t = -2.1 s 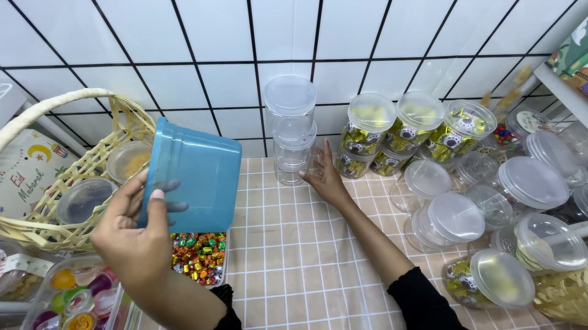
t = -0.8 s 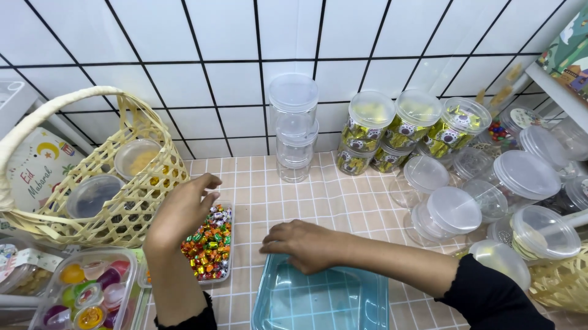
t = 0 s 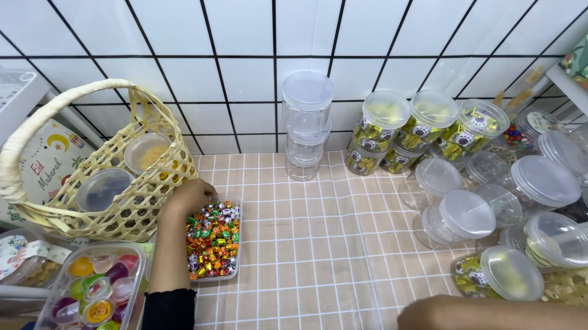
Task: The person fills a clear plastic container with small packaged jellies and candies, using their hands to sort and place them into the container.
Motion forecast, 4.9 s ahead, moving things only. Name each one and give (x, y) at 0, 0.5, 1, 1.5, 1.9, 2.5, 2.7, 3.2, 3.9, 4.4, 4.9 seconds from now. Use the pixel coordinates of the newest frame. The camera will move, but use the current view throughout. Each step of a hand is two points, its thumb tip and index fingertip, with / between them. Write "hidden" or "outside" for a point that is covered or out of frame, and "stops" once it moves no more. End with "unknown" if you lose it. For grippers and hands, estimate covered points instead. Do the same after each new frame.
clear tray of foil-wrapped candies: (210, 240) (224, 239) (248, 204) (241, 186) (236, 178) (238, 178) (238, 178) (238, 178) (238, 178) (238, 178) (231, 177)
clear tray of jelly cups: (92, 293) (92, 293) (92, 293) (92, 293) (92, 293) (110, 302) (126, 295) (235, 260) (280, 235) (301, 232) (300, 233)
orange jelly cup: hidden hidden hidden hidden hidden hidden hidden (242, 246) (282, 220) (303, 216) (300, 216)
orange jelly cup: hidden hidden hidden hidden hidden hidden hidden (257, 248) (300, 215) (323, 215) (321, 215)
left hand: (208, 201)/(216, 200) (222, 192)/(233, 197) (238, 169)/(244, 166) (224, 153)/(226, 151) (168, 204)/(183, 203) (130, 260)/(139, 260) (156, 252)/(164, 251) (207, 226)/(207, 230) (239, 224)/(239, 226) (257, 208)/(255, 216) (283, 192)/(272, 198)

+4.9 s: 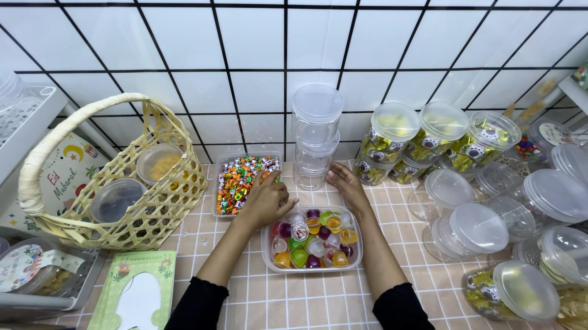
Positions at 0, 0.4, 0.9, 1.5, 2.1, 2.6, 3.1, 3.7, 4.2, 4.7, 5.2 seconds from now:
stack of empty clear lidded jars: (317, 128) (317, 128) (317, 128) (317, 128) (318, 128) (315, 132) (281, 141) (319, 161) (334, 157) (341, 153) (345, 150)
clear plastic jar: (311, 176) (311, 176) (311, 176) (311, 176) (311, 176) (311, 176) (314, 168) (357, 195) (360, 195) stops
translucent round jar lid: (312, 164) (312, 164) (312, 164) (312, 164) (312, 164) (313, 160) (314, 157) (356, 184) (360, 184) stops
orange jelly cup: (312, 223) (312, 223) (313, 223) (316, 234) stops
orange jelly cup: (334, 223) (334, 223) (333, 222) (338, 234) stops
left hand: (296, 200)/(285, 205) (289, 196)/(276, 202) (302, 208)/(299, 208) (315, 219)/(317, 221) (333, 158)/(281, 109) (326, 159)/(288, 115) (304, 163)/(257, 124) (325, 182)/(296, 139) (335, 181)/(316, 140) (335, 175)/(323, 143) (317, 182)/(311, 170)
right hand: (328, 173)/(330, 160) (327, 173)/(329, 161) (335, 169)/(331, 162) (327, 166)/(343, 135) (321, 145)/(346, 112) (304, 154)/(333, 112) (307, 180)/(320, 141) (356, 206)/(353, 164) (358, 205)/(357, 157) (361, 207)/(361, 167) (362, 208)/(363, 167)

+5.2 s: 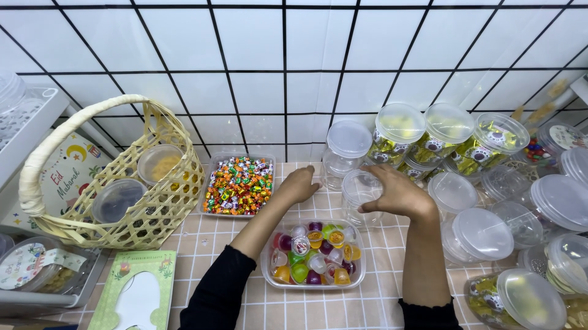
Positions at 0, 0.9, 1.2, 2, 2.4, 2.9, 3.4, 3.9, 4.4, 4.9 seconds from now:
clear plastic jar: (362, 197) (291, 174) (300, 180) (303, 184) (300, 183) (297, 181) (295, 180) (295, 178) (293, 178) (290, 182)
translucent round jar lid: (363, 186) (310, 173) (314, 178) (317, 182) (317, 182) (315, 180) (315, 179) (316, 176) (312, 175) (305, 180)
left hand: (317, 184)/(312, 171) (279, 175)/(278, 148) (308, 197)/(286, 153) (308, 201)/(292, 163) (305, 199)/(288, 161) (302, 198)/(284, 160) (298, 194)/(282, 159) (292, 187)/(283, 158) (286, 179)/(286, 159) (277, 169)/(293, 164)
right hand: (361, 212)/(363, 170) (308, 169)/(310, 162) (328, 161)/(302, 176) (320, 162)/(307, 172) (319, 160)/(309, 168) (316, 161)/(311, 163) (316, 166)/(314, 159) (313, 168)/(317, 159) (306, 173)/(320, 153) (292, 192)/(309, 154)

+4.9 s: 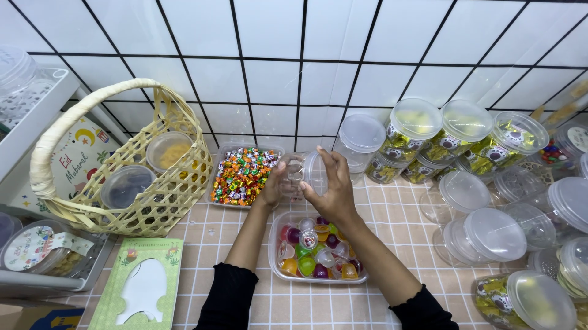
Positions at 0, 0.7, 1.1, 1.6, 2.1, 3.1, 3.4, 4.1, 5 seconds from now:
clear plastic jar: (299, 176) (307, 164) (307, 168) (297, 185) (304, 171) (307, 169) (305, 164) stops
translucent round jar lid: (315, 174) (330, 168) (330, 170) (316, 187) (342, 173) (343, 173) (361, 146) (362, 128) (359, 127)
left hand: (285, 162)/(301, 157) (293, 184)/(294, 136) (295, 185)/(299, 142) (277, 159)/(306, 174) (282, 170)/(302, 165) (303, 187)/(301, 154) (305, 184)/(303, 152) (310, 190)/(303, 152) (309, 186)/(298, 153)
right hand: (301, 186)/(319, 148) (317, 177)/(343, 141) (318, 180)/(338, 143) (300, 208)/(317, 160) (319, 186)/(357, 150) (337, 184)/(359, 175) (352, 164)/(345, 158) (360, 150)/(365, 118) (344, 164)/(349, 148)

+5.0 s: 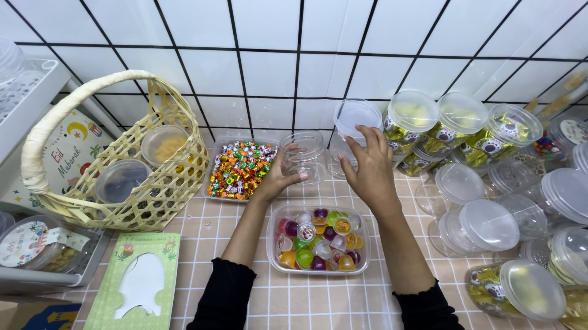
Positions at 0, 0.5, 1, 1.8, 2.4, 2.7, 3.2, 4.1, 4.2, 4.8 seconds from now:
clear tray of jelly cups: (317, 240) (317, 241) (317, 229) (318, 215) stops
clear plastic jar: (302, 157) (284, 144) (289, 146) (296, 151) (300, 153) stops
orange jelly cup: (320, 223) (319, 223) (320, 212) hidden hidden hidden hidden (322, 197) (322, 197) (299, 159)
orange jelly cup: (342, 225) (342, 226) (341, 214) hidden hidden hidden hidden hidden hidden (340, 199)
left hand: (307, 179)/(295, 146) (299, 162)/(272, 136) (302, 167)/(276, 138) (308, 176)/(282, 141) (311, 180)/(284, 143) (311, 180)/(284, 143) (312, 181)/(286, 144) (311, 181)/(285, 144) (311, 181)/(285, 144) (314, 185)/(289, 143)
right hand: (342, 156)/(347, 140) (330, 208)/(324, 204) (326, 199)/(324, 196) (316, 190)/(316, 188) (319, 209)/(313, 191) (320, 195)/(321, 190) (319, 187)/(321, 184) (324, 209)/(314, 191) (324, 209)/(314, 192) (302, 167)/(298, 156)

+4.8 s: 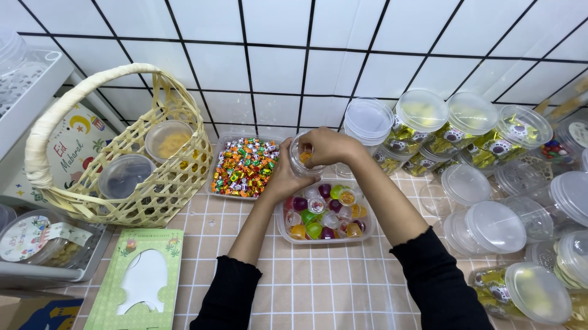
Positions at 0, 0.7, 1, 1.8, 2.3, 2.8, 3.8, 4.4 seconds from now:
orange jelly cup: (305, 157) hidden hidden hidden (300, 176) (300, 176) hidden hidden
left hand: (321, 183)/(296, 140) (320, 180)/(296, 134) (317, 177)/(296, 137) (299, 166)/(297, 147) (293, 159)/(298, 147) stops
right hand: (309, 165)/(304, 154) (303, 163)/(296, 162) (301, 155)/(293, 154) (308, 157)/(307, 157) (346, 206)/(344, 191) (336, 184)/(333, 186) (298, 156)/(304, 153) (297, 160)/(301, 157)

